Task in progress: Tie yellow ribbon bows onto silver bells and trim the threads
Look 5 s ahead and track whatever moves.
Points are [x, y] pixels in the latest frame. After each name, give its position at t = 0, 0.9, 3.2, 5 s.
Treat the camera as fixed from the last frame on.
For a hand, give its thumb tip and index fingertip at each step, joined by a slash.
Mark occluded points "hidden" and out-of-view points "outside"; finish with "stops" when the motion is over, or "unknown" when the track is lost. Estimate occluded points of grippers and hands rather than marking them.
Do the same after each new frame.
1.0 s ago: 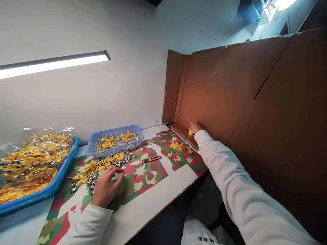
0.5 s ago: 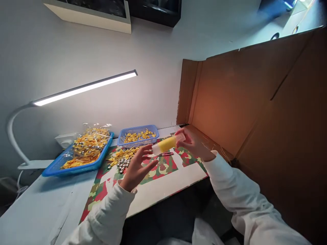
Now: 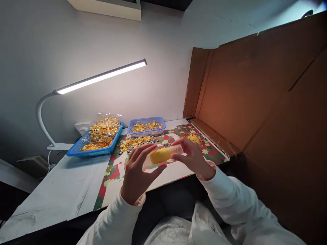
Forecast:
yellow thread spool: [161, 155] [164, 151] [185, 111] [169, 114]
left hand: [162, 162]/[156, 148] [157, 157]/[156, 159] [113, 119]/[114, 126] [125, 129]/[118, 125]
right hand: [169, 156]/[173, 148] [172, 153]/[175, 151] [190, 99]/[193, 110] [174, 103]/[180, 111]

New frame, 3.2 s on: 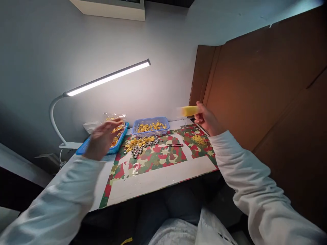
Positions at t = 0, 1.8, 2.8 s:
yellow thread spool: [190, 111] [173, 114] [130, 141]
left hand: [117, 120]/[119, 126] [129, 130]/[122, 125] [117, 122]/[111, 122]
right hand: [195, 99]/[197, 111] [178, 103]/[184, 111] [158, 127]/[163, 135]

